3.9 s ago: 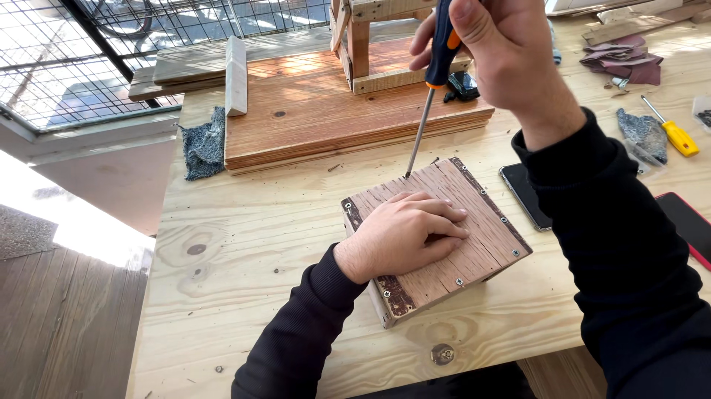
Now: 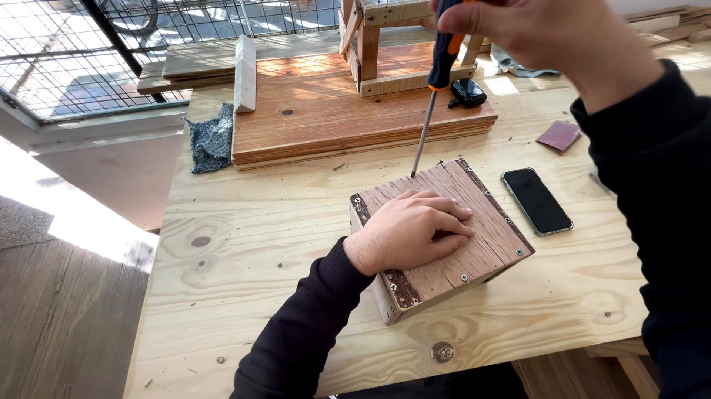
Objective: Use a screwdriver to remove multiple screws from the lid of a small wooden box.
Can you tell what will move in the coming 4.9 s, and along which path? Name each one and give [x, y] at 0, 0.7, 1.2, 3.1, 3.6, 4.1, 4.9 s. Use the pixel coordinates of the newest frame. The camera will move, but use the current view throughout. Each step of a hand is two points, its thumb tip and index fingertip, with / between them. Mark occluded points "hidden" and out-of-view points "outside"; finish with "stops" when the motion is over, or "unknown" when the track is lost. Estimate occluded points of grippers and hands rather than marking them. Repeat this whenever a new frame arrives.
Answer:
dark blue and orange screwdriver: hidden [426, 78] [372, 102] hidden [351, 99] [359, 101] [351, 102]
left hand: [463, 239]/[472, 237] [500, 284]/[501, 240] [499, 277]/[503, 239] [397, 156]/[377, 144] [353, 128]/[366, 134] [366, 137]/[372, 139] [365, 138]/[364, 141]

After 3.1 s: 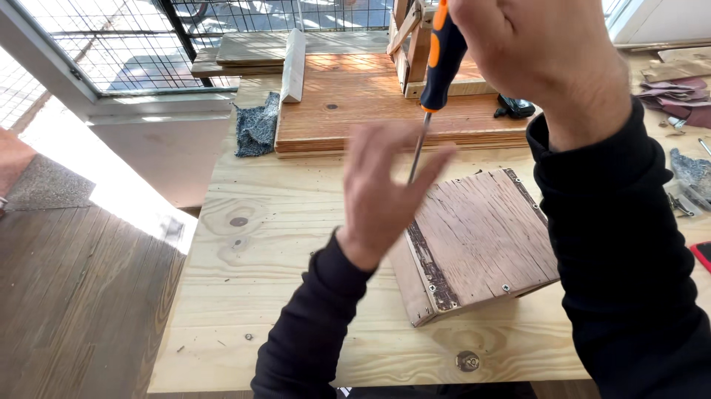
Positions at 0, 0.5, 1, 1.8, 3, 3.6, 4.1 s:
left hand: [457, 157]/[440, 143] [412, 127]/[423, 134] [425, 136]/[429, 140] [422, 138]/[419, 140] [409, 124]/[433, 128] [415, 143]/[432, 128] [436, 152]/[414, 154]

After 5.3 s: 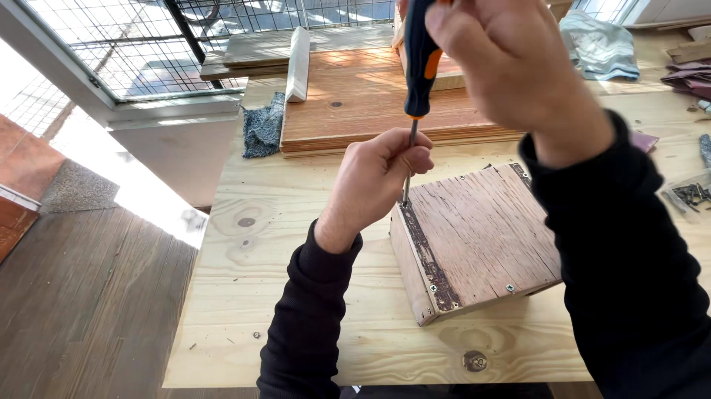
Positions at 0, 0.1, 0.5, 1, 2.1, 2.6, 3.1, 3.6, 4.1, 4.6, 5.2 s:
dark blue and orange screwdriver: [418, 102] [418, 104] [413, 108] [417, 108] [412, 114] [416, 115] [415, 115] [418, 115] [415, 118] stops
left hand: [426, 151]/[430, 151] [424, 153]/[429, 155] [418, 152]/[433, 158] [428, 158]/[426, 158] [418, 157]/[433, 162] [418, 156]/[438, 163] [415, 156]/[437, 163] [414, 156]/[435, 162] [409, 153]/[432, 160] [407, 153]/[429, 158] [420, 145]/[425, 124]
right hand: [436, 20]/[394, 9] [426, 36]/[402, 14] [411, 42]/[394, 27] [420, 43]/[417, 17] [430, 64]/[409, 2] [418, 47]/[409, 30] [409, 62]/[401, 21] [403, 64]/[418, 27] [389, 62]/[417, 41] [369, 86]/[422, 47] [390, 76]/[414, 41]

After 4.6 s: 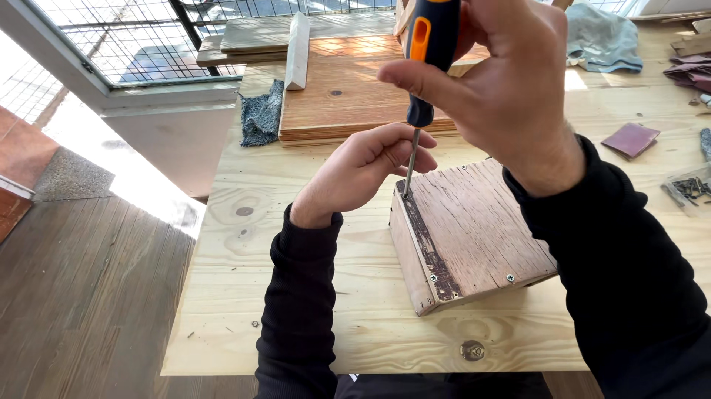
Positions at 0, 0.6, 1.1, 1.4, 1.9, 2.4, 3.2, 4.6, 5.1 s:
dark blue and orange screwdriver: [421, 110] [417, 110] [402, 101] [405, 105] [331, 93] [363, 92] [501, 382] [554, 315] [578, 286]
left hand: [410, 142]/[432, 147] [424, 133]/[429, 112] [403, 125]/[423, 103] [402, 124]/[426, 105] [332, 107]/[357, 90] [366, 108]/[380, 94] outside/[490, 371] [409, 310]/[376, 269] [399, 308]/[378, 264]
right hand: [374, 70]/[430, 30] [396, 60]/[421, 24] [485, 118]/[509, 19] [596, 206]/[613, 178] [571, 212]/[605, 181] [571, 211]/[600, 178] outside/[534, 361] [542, 325]/[530, 327] [564, 296]/[550, 295]

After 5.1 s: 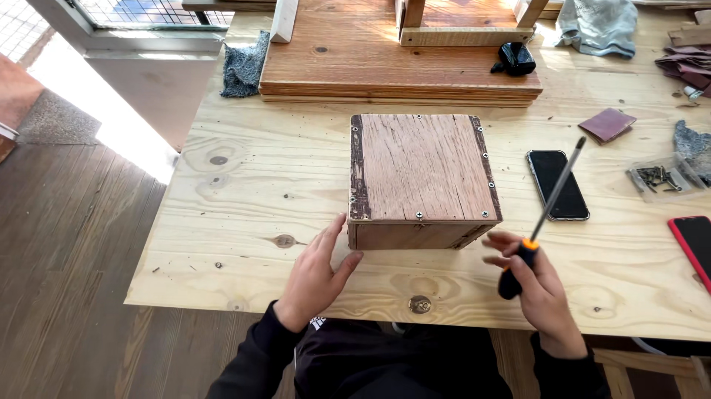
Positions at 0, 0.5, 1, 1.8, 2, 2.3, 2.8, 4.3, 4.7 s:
dark blue and orange screwdriver: [528, 249] [521, 244] [567, 222] [565, 216] [553, 218] [552, 195] [552, 178] [520, 89] [495, 90]
small wooden box: [422, 181] [424, 190] [425, 228] [435, 211] [435, 211] [436, 211] [443, 208] [420, 161] [420, 161]
left hand: [358, 256]/[343, 214] [366, 258]/[347, 205] [339, 221]/[334, 173] [356, 224]/[345, 184] [362, 229]/[349, 189] [344, 221]/[351, 186] [372, 199]/[359, 167] [425, 107]/[426, 84] [418, 108]/[423, 92]
right hand: [514, 257]/[503, 257] [515, 252]/[505, 249] [569, 239]/[530, 236] [564, 227]/[536, 226] [554, 226]/[533, 228] [552, 204]/[530, 212] [553, 183]/[533, 192] [540, 127]/[573, 91] [591, 91]/[619, 44]

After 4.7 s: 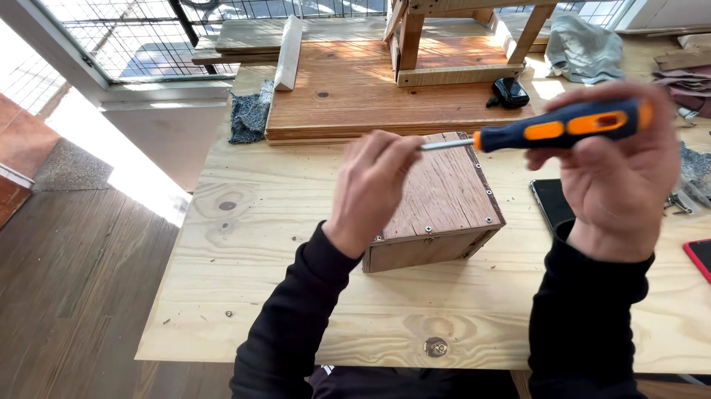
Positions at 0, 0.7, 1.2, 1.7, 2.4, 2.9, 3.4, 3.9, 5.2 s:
dark blue and orange screwdriver: [494, 139] [517, 162] [516, 164] [515, 163] [509, 161] [477, 155] [466, 136] [455, 137] [454, 136]
left hand: [421, 155]/[425, 141] [457, 210]/[478, 212] [456, 206]/[479, 210] [454, 207]/[478, 211] [450, 205]/[471, 212] [452, 215]/[451, 213] [448, 216]/[446, 212] [450, 222]/[417, 207] [460, 225]/[435, 213]
right hand: [589, 141]/[610, 96] [587, 145]/[643, 70] [558, 149]/[625, 70] [536, 145]/[612, 64] [509, 142]/[601, 54] [482, 149]/[552, 74] [451, 150]/[496, 84] [449, 151]/[473, 91] [440, 148]/[463, 89]

